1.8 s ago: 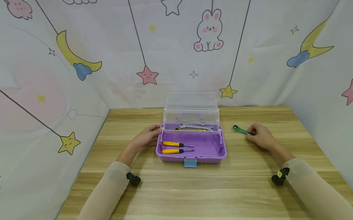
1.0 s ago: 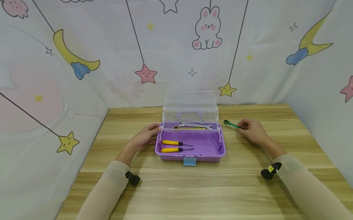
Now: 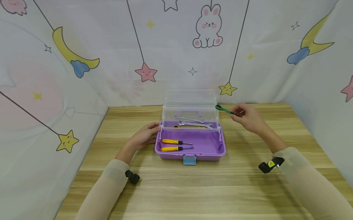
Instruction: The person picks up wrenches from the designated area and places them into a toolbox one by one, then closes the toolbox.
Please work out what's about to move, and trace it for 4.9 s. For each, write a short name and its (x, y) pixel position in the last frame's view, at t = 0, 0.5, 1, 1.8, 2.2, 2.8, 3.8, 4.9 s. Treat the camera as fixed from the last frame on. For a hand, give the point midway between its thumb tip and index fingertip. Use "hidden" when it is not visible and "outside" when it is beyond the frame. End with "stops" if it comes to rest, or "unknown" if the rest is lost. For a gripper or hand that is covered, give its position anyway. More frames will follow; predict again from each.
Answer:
green wrench: (228, 111) (213, 113) (199, 115) (192, 121) (191, 122) stops
left hand: (159, 125) (159, 125) (159, 125) (159, 126) (159, 125) (159, 126) (160, 109) (162, 112)
right hand: (228, 114) (211, 115) (197, 116) (188, 123) (188, 123) (196, 116) (220, 107) (213, 111)

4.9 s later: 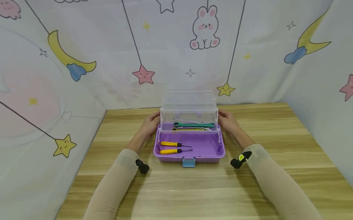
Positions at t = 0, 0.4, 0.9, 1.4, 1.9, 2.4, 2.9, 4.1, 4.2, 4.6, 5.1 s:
purple toolbox with clear lid: (189, 136) (189, 134) (189, 133) (188, 132) (188, 134) (188, 129) (190, 123) stops
left hand: (160, 114) (158, 110) (154, 108) (152, 109) (154, 116) (157, 117) (162, 117) (159, 112) stops
right hand: (212, 112) (214, 108) (217, 107) (220, 108) (218, 115) (215, 116) (214, 116) (208, 123) (204, 128) (197, 137) (193, 143)

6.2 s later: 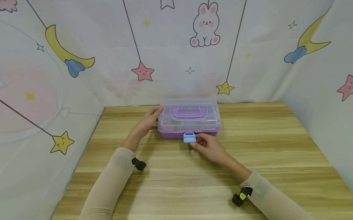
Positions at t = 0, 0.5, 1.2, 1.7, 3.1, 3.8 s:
right hand: (189, 141) (189, 135) stops

